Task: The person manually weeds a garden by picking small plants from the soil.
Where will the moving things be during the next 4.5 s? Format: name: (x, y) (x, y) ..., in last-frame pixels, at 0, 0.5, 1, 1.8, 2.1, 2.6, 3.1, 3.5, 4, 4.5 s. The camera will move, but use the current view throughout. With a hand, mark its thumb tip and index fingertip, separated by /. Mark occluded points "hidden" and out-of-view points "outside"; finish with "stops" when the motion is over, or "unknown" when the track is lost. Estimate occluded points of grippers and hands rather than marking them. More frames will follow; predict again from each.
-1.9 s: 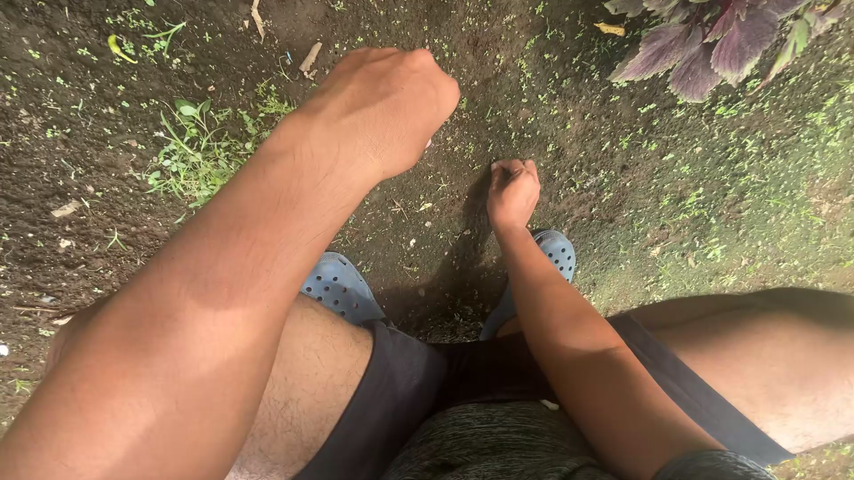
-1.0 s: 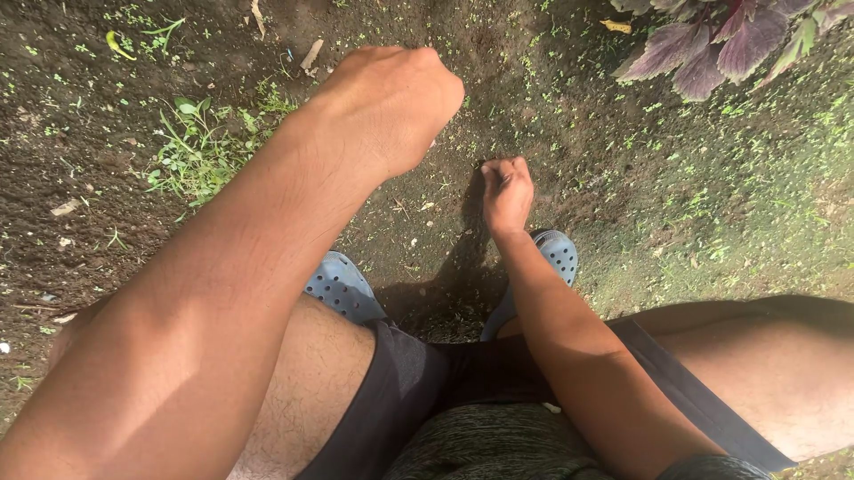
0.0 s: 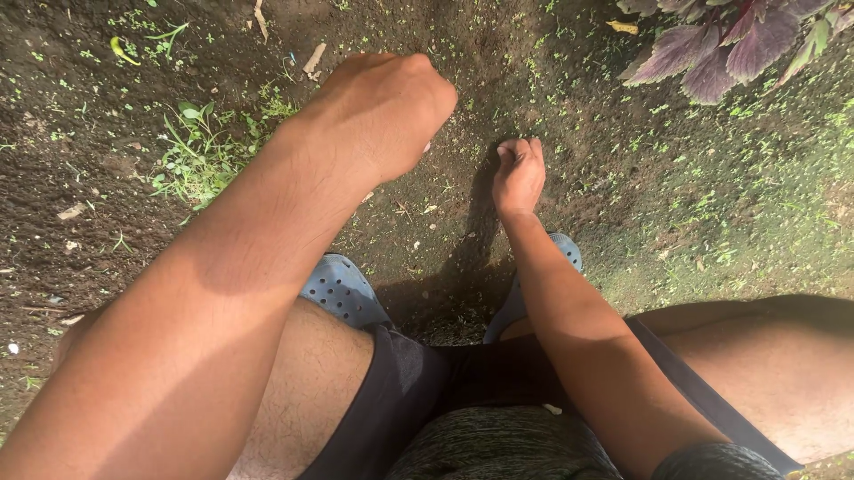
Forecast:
left hand: (398, 121)/(415, 125) (398, 116)/(411, 122) (396, 113)/(418, 108) (402, 133)/(421, 132) (410, 130)/(425, 129) (411, 120)/(422, 123) (414, 119)/(424, 122) (418, 117)/(431, 123) (422, 115)/(435, 113) (423, 114)/(434, 112)
right hand: (503, 149)/(506, 148) (489, 161)/(493, 160) (371, 200)/(364, 193) (455, 190)/(455, 186) (444, 179)/(446, 177) (441, 180)/(442, 178) (373, 169)/(382, 157) (494, 112)/(509, 104) (498, 114)/(501, 103) (489, 111)/(485, 107)

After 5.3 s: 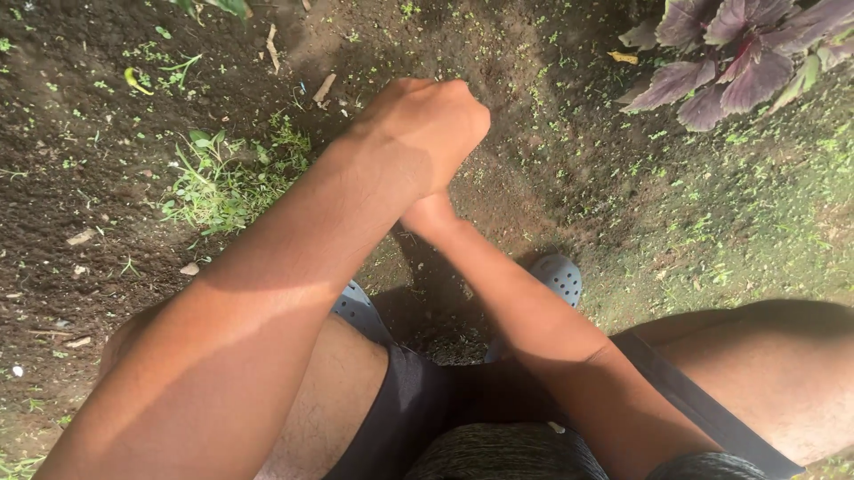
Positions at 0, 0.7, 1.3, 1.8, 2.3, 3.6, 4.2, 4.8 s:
left hand: (419, 151)/(434, 147) (454, 171)/(475, 180) (495, 172)/(515, 176) (541, 175)/(547, 181) (550, 166)/(559, 172) (531, 169)/(544, 172) (531, 163)/(537, 168) (535, 161)/(544, 163)
right hand: (388, 170)/(395, 151) (578, 154)/(591, 151) (590, 155)/(590, 157) (626, 170)/(627, 170) (618, 174)/(630, 168) (591, 147)/(595, 141) (579, 148)/(583, 146) (558, 180)/(562, 177)

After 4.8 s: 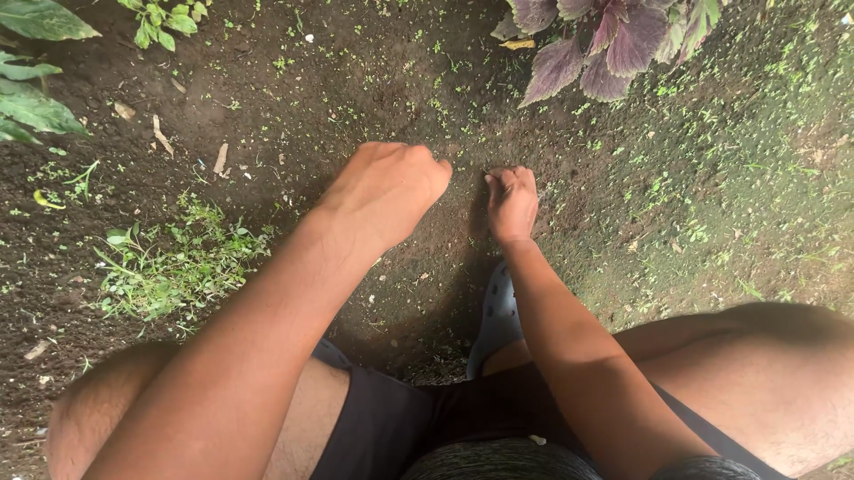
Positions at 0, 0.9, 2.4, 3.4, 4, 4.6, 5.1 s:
left hand: (411, 181)/(426, 179) (405, 183)/(419, 181) (349, 242)/(355, 245) (291, 248)/(302, 235) (309, 268)/(289, 209) (245, 214)/(245, 201) (163, 221)/(174, 171)
right hand: (490, 178)/(493, 175) (489, 160)/(496, 153) (340, 79)/(346, 68) (357, 23)/(353, 22) (207, 211)/(205, 207) (266, 140)/(278, 130) outside

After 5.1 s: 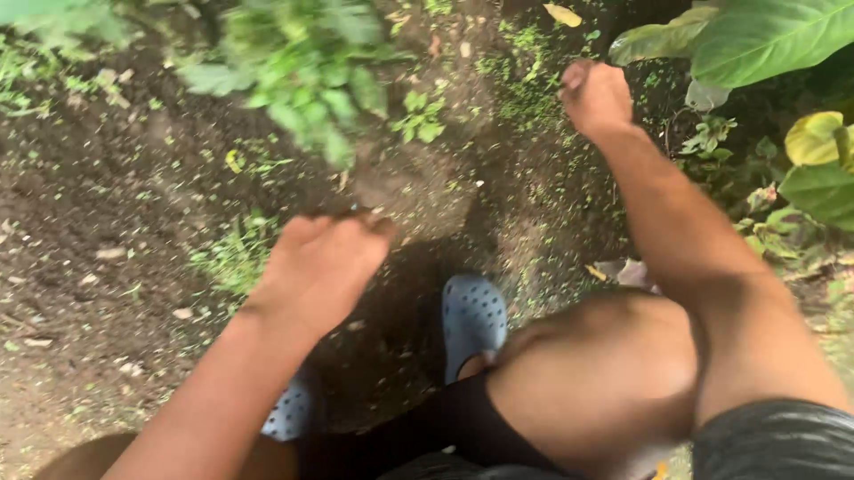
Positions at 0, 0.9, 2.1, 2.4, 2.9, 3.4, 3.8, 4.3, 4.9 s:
left hand: (351, 264)/(382, 237) (467, 234)/(465, 229) (460, 231)/(457, 218) (461, 229)/(458, 218) (460, 226)/(458, 213) (459, 226)/(455, 214) (439, 206)/(441, 193) (463, 197)/(463, 183) (467, 205)/(468, 192)
right hand: (564, 99)/(564, 92) (497, 36)/(483, 32) (487, 55)/(478, 41) (487, 46)/(483, 50) (485, 46)/(478, 43) (486, 52)/(478, 57) (420, 130)/(416, 139) (490, 80)/(487, 75) (517, 66)/(513, 62)

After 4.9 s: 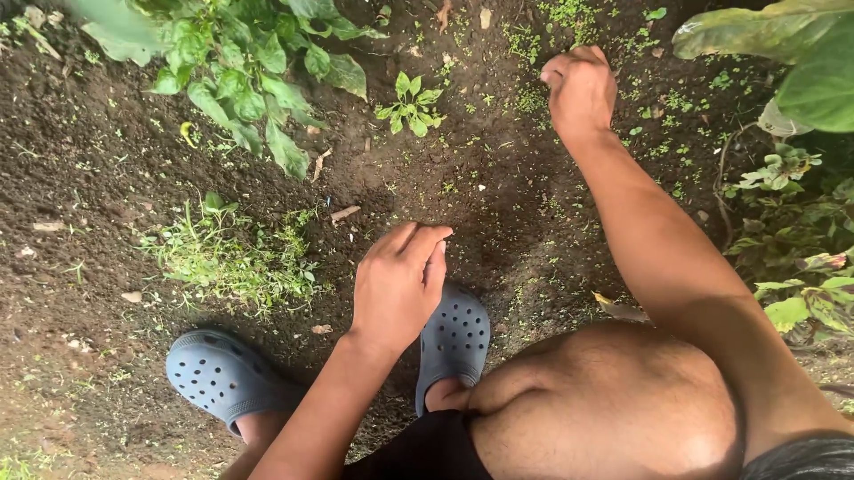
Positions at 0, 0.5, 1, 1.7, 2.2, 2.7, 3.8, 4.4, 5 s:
left hand: (440, 246)/(444, 231) (446, 244)/(450, 231) (448, 247)/(453, 234) (456, 257)/(462, 243) (465, 259)/(469, 248) (459, 256)/(464, 244) (457, 254)/(464, 237) (459, 255)/(465, 244) (456, 256)/(461, 244)
right hand: (549, 74)/(545, 69) (548, 85)/(550, 71) (551, 80)/(540, 82) (506, 109)/(502, 99) (535, 100)/(523, 93) (544, 97)/(538, 96) (381, 220)/(367, 207) (570, 110)/(570, 92) (561, 120)/(561, 104)

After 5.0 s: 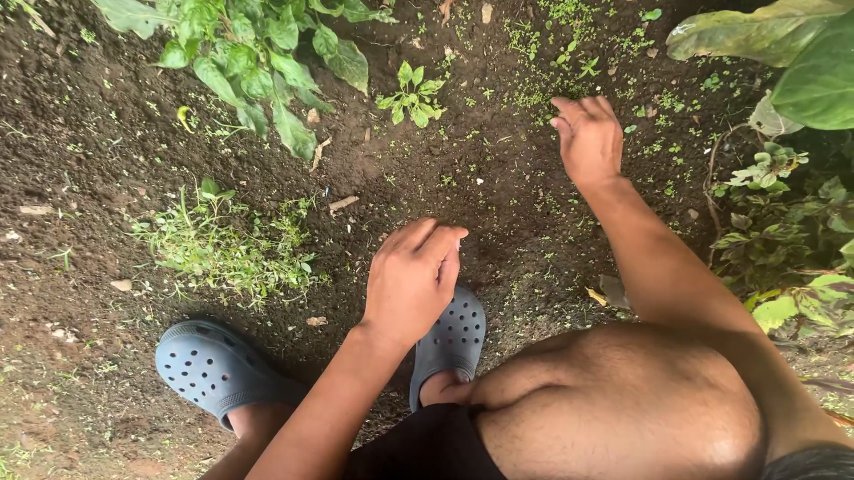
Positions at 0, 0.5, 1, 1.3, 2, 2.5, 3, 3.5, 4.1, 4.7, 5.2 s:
small green weed seedling: (588, 67) (588, 67) (585, 69) (587, 64) (384, 174) hidden hidden hidden hidden hidden hidden
left hand: (455, 246)/(460, 234) (464, 246)/(469, 236) (457, 246)/(462, 235) (460, 245)/(463, 235) (448, 238)/(453, 225) (396, 207)/(385, 212) (293, 238)/(310, 197) (281, 271)/(296, 241) (261, 232)/(295, 205) (312, 234)/(362, 210) (419, 255)/(442, 213)
right hand: (556, 119)/(556, 103) (584, 90)/(580, 90) (591, 71)/(590, 57) (598, 63)/(592, 62) (391, 171)/(383, 165) (459, 186)/(427, 173) (470, 278)/(454, 258) outside (379, 454)/(384, 404) (599, 187)/(592, 153) (549, 169)/(597, 153)

